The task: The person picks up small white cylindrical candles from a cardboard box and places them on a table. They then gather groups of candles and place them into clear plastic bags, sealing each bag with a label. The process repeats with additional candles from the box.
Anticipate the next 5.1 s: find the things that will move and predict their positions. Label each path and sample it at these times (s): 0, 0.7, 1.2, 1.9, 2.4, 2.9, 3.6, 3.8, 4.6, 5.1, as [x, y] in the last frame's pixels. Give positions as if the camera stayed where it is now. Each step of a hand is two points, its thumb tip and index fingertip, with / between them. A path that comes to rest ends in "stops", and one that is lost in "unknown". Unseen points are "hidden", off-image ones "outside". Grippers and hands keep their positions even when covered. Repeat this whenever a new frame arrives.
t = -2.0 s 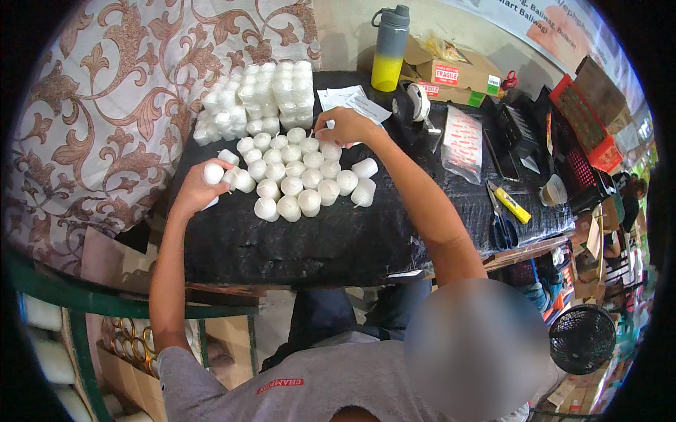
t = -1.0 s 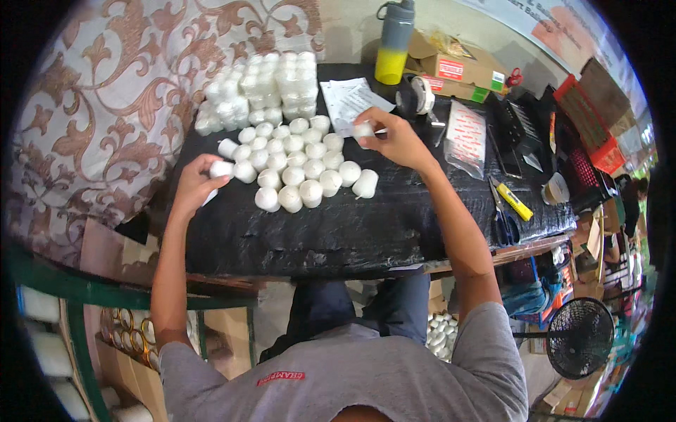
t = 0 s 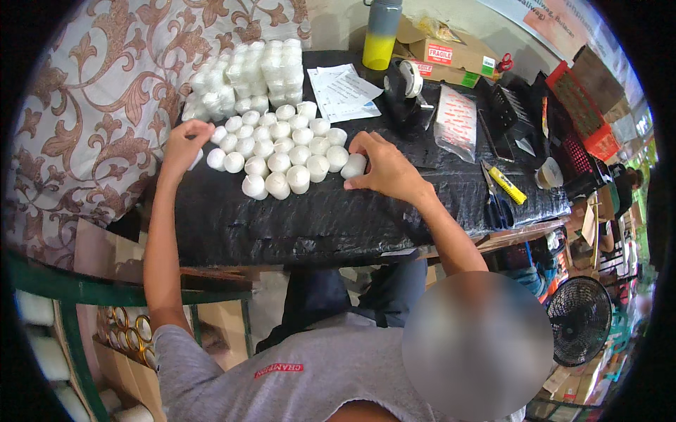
small white candle: [195, 159] [225, 184] [215, 178] hidden hidden hidden hidden hidden hidden hidden
small white candle: [354, 166] [264, 199] hidden hidden hidden hidden hidden hidden hidden hidden
left hand: [210, 128]/[207, 132] [214, 187]/[217, 172] [221, 189]/[209, 168] [468, 308]/[477, 298] [479, 288]/[480, 286] [476, 290]/[477, 289] [476, 295]/[477, 295] [477, 294]/[477, 294] [490, 262]/[487, 274] [488, 264]/[489, 277]
right hand: [351, 184]/[358, 152] [266, 212]/[253, 185] [236, 192]/[231, 165] [446, 304]/[452, 301] [417, 307]/[422, 302] [418, 305]/[429, 296] [414, 296]/[419, 288] [414, 294]/[418, 287] [499, 280]/[504, 276] [397, 304]/[403, 296]

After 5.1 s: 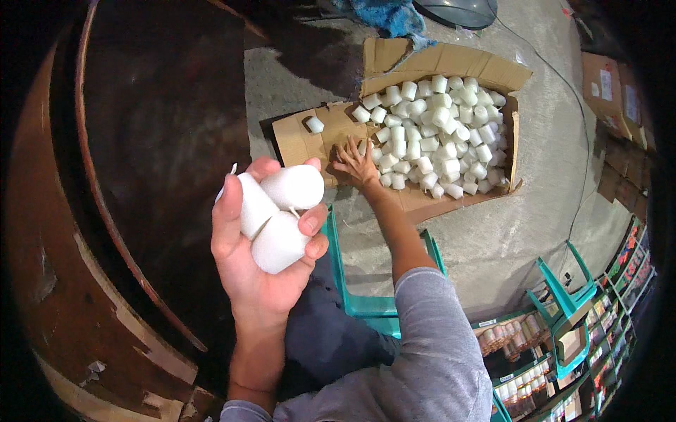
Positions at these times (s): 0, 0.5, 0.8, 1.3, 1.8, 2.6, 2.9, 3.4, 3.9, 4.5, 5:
bunch of three white candles: [275, 213] [279, 205] [286, 204] [285, 202] [275, 201] [278, 194] [283, 194] outside outside outside outside
handful of white candles: hidden hidden hidden hidden hidden hidden [358, 149] hidden outside outside outside
left hand: [214, 179]/[268, 160] [212, 178]/[266, 151] [220, 178]/[277, 152] [216, 176]/[274, 148] [209, 174]/[262, 150] [232, 165]/[271, 142] [289, 163]/[295, 147] outside outside outside outside
right hand: [344, 173]/[334, 159] [346, 164]/[338, 144] [340, 162]/[327, 156] [325, 174]/[322, 156] [327, 145]/[326, 137] [315, 141]/[317, 124] [351, 169]/[343, 136] outside outside outside outside

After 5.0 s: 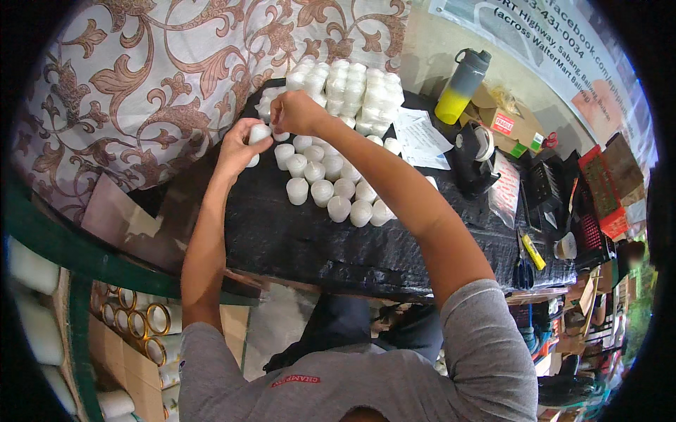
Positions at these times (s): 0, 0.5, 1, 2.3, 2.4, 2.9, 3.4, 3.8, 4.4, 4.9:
bunch of three white candles: [258, 140] [250, 163] [230, 138] [289, 185] [305, 203] stops
handful of white candles: [280, 132] [301, 120] [288, 137] hidden hidden hidden hidden hidden hidden hidden
clear plastic bag: hidden hidden hidden hidden hidden hidden hidden [461, 237] [469, 264] [457, 246]
left hand: [267, 136]/[261, 122] [269, 144]/[263, 132] [222, 125]/[234, 124] [282, 216]/[280, 199] [280, 215]/[277, 201] [321, 238]/[322, 248] [343, 243]/[338, 251] [402, 268]/[401, 242] [469, 253]/[474, 230] [427, 259]/[425, 257]
right hand: [279, 131]/[275, 123] [290, 108]/[290, 103] [288, 130]/[293, 122] [306, 216]/[297, 201] [336, 226]/[329, 215] [500, 210]/[499, 203] [496, 196]/[499, 193] [473, 255]/[469, 247] [473, 257]/[489, 260] [461, 292]/[467, 284]

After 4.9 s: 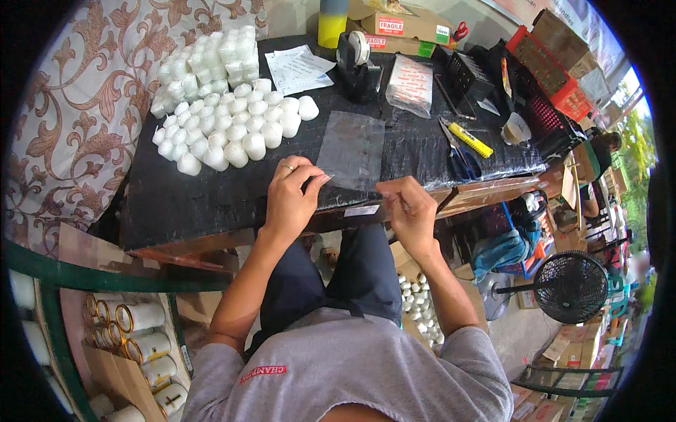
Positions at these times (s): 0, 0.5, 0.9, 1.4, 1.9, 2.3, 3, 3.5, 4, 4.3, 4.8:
small white candle: [307, 108] [307, 108] [312, 103] [304, 113] [310, 121] stops
clear plastic bag: [352, 151] [337, 145] [356, 145] [354, 161] [358, 162] [355, 160] [357, 126] [358, 134] [357, 125] [357, 124] [367, 127]
small white candle: [289, 123] [289, 123] [289, 123] [289, 123] [289, 123] [289, 123] [345, 156] [386, 184] [381, 179] [378, 176] [386, 171]
small white candle: [271, 134] [271, 134] [271, 134] [271, 134] [271, 134] [271, 134] [275, 136] [367, 172] [362, 160] [356, 158] [366, 159]
left hand: [325, 176]/[320, 174] [339, 183]/[343, 181] [353, 194]/[360, 184] [353, 198]/[360, 187] [355, 198]/[360, 186] [354, 198]/[360, 185] [353, 192]/[364, 179] [352, 179]/[360, 160] [345, 162]/[367, 142] [357, 161]/[366, 141] [364, 160]/[379, 147]
right hand: [379, 199]/[380, 188] [330, 124]/[326, 111] [310, 108]/[305, 94] [307, 135]/[297, 107] [308, 143]/[296, 111] [309, 135]/[302, 106] [283, 154]/[273, 126] [367, 188]/[378, 157] [360, 176]/[368, 153] [366, 177]/[368, 149] [384, 182]/[392, 164]

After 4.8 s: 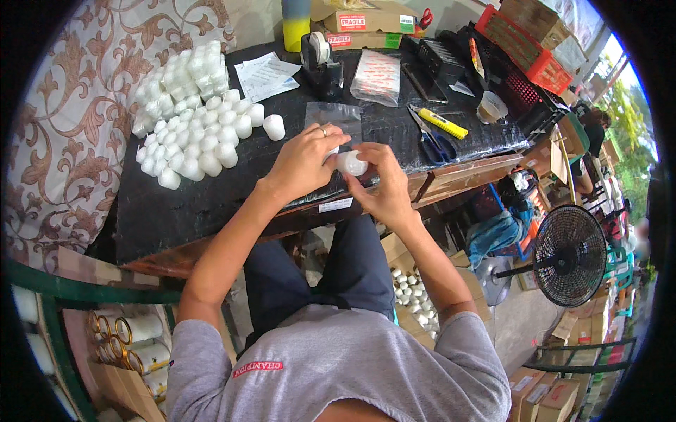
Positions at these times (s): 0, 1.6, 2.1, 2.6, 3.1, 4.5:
clear plastic bag: [333, 122] [306, 119] [306, 119] [306, 119] [306, 119] [303, 107]
small white candle: [352, 162] [339, 134] [339, 134] [339, 134] [339, 134] [348, 149]
small white candle: [333, 154] [319, 131] [319, 131] [319, 131] [319, 131] [329, 132]
left hand: [333, 155]/[346, 140] [484, 323]/[487, 305] [497, 335]/[486, 322] outside [529, 371]/[541, 387] [330, 137]/[336, 115]
right hand: [353, 174]/[357, 155] [358, 127]/[363, 108] [352, 111]/[352, 107] [346, 32]/[347, 26] [317, 79]/[314, 76] [337, 168]/[347, 135]

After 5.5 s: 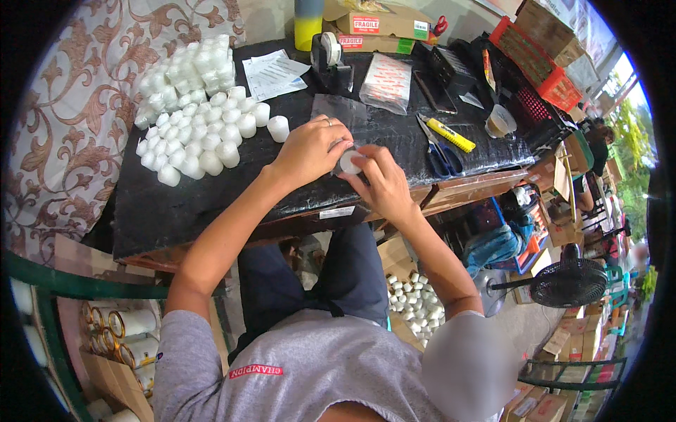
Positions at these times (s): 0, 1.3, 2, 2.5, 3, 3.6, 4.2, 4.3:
small white candle: [278, 129] [278, 129] [278, 129] [278, 129] [259, 137] [305, 156] [366, 182] [362, 177]
small white candle: [352, 161] [344, 142] [344, 131] [349, 132] [352, 130] [351, 133] stops
small white candle: [227, 154] [227, 154] [227, 154] [227, 154] [227, 154] [230, 152] [353, 165] [346, 160]
left hand: [346, 145]/[346, 140] [322, 151]/[323, 137] [327, 161]/[333, 130] [339, 165]/[341, 127] [336, 168]/[336, 143] [346, 167]/[338, 125] [330, 152]/[328, 145] [329, 150]/[328, 143]
right hand: [346, 179]/[358, 160] [339, 146]/[344, 130] [368, 159]/[350, 132] [249, 168]/[235, 135] [268, 152]/[262, 127] [240, 167]/[232, 138] [348, 177]/[368, 162] [342, 172]/[360, 159]

